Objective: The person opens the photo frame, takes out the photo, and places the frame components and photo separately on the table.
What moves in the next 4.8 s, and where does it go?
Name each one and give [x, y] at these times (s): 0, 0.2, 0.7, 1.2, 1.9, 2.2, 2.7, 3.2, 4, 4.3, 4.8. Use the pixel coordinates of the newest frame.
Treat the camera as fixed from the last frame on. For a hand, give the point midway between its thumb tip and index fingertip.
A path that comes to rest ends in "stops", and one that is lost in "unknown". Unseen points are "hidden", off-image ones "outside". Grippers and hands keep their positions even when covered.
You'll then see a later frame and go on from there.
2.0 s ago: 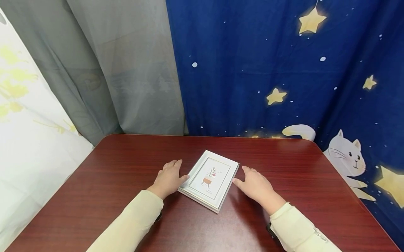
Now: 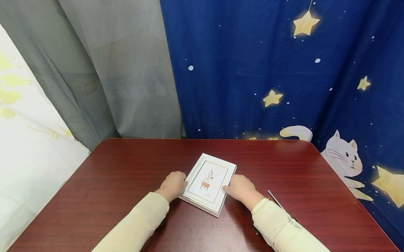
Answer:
white photo frame: [208, 183] [209, 184] [211, 185] [210, 184] [211, 185] [213, 186] [216, 188] stops
left hand: [182, 185] [182, 187] [184, 190] [185, 186] [187, 190] [189, 192] [191, 196] stops
right hand: [224, 189] [225, 188] [228, 188] [226, 194] [229, 191] [233, 194] stops

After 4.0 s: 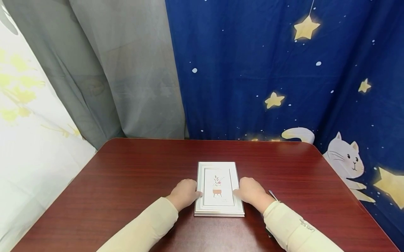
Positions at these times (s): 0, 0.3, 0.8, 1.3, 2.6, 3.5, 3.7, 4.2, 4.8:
left hand: [194, 196] [194, 196] [195, 196] [197, 195] [205, 198] [214, 188] [217, 186] [217, 182] [215, 179]
right hand: [237, 193] [236, 190] [237, 192] [234, 194] [227, 182] [227, 179] [226, 179] [224, 174] [222, 172]

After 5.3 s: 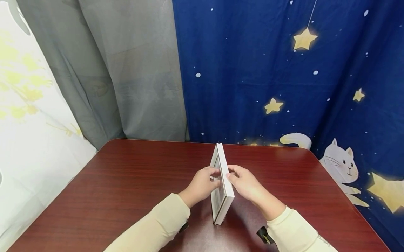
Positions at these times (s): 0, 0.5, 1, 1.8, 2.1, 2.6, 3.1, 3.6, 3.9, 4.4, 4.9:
white photo frame: [222, 183] [222, 183] [222, 183] [218, 183] [216, 183] [213, 184] [210, 184] [212, 186] [213, 186] [214, 187] [216, 187]
left hand: [217, 179] [219, 179] [215, 168] [214, 169] [211, 169] [206, 170] [200, 171] [197, 175] [196, 178] [195, 180] [195, 183]
right hand: [223, 172] [222, 171] [222, 172] [221, 173] [221, 175] [224, 181] [223, 187] [223, 190] [224, 193] [225, 193] [228, 192]

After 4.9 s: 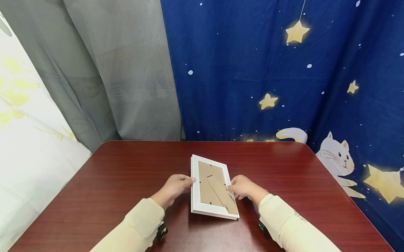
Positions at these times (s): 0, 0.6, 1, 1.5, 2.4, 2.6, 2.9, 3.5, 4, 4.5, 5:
left hand: [191, 182] [191, 185] [192, 187] [193, 187] stops
right hand: [225, 190] [228, 191] [230, 192] [232, 191] [233, 190] stops

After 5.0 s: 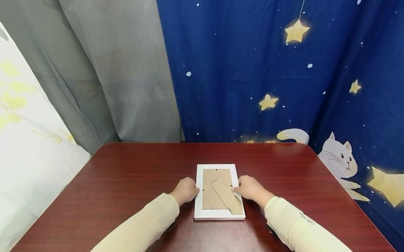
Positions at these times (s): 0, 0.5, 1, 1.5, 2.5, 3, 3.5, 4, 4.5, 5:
left hand: [192, 193] [190, 190] [189, 187] [190, 186] [200, 187] [204, 189] [210, 191] [213, 192] [216, 193] [217, 194]

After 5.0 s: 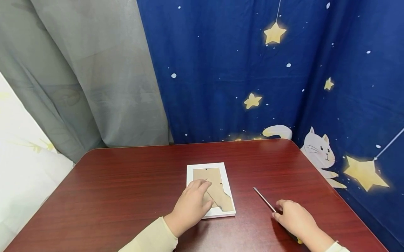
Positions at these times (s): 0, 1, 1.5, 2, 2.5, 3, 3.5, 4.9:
black and yellow screwdriver: [276, 213] [277, 214] [277, 213] [272, 209] [264, 205] [254, 202] [243, 203] [225, 202]
right hand: [272, 212] [277, 222] [278, 220] [275, 216] [266, 211] [256, 209] [245, 209] [229, 207]

